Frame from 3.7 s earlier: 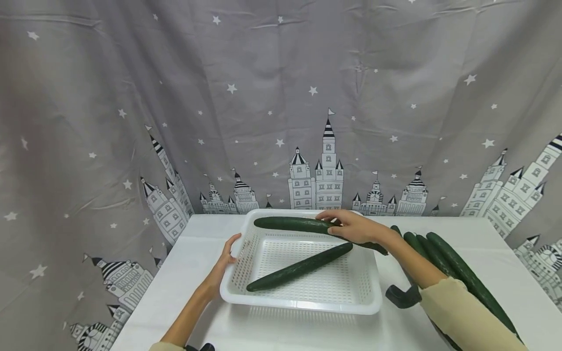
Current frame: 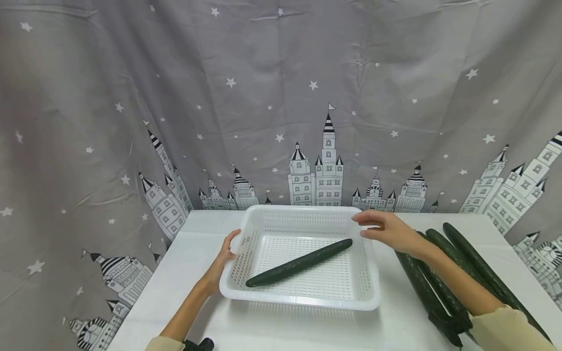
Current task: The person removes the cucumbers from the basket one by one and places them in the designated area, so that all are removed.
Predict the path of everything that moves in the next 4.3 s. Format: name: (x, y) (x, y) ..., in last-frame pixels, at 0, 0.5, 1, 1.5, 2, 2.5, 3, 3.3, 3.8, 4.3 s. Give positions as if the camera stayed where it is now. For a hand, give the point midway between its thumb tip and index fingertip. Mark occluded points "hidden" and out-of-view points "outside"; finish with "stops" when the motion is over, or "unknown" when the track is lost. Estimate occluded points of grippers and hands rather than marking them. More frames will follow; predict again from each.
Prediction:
long dark green cucumber: (300, 264) (300, 264) (300, 264) (300, 264) (299, 262) (300, 242) (332, 235) (368, 230) (442, 239) hidden
right hand: (348, 227) (302, 233) (298, 247) (298, 260) (296, 257) (294, 240) (323, 233) (359, 231) (431, 239) unknown

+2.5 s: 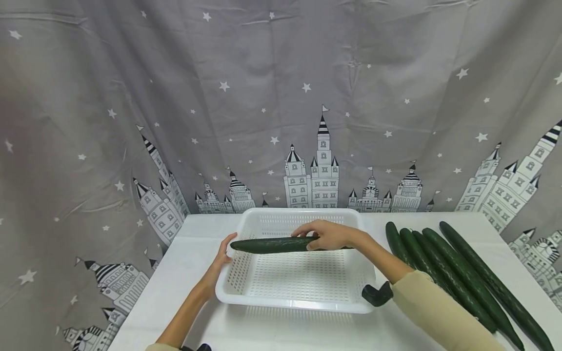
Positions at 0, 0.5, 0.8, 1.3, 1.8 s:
long dark green cucumber: (296, 244) (328, 236) (363, 230) (437, 238) hidden
right hand: (289, 242) (319, 235) (355, 231) (426, 238) unknown

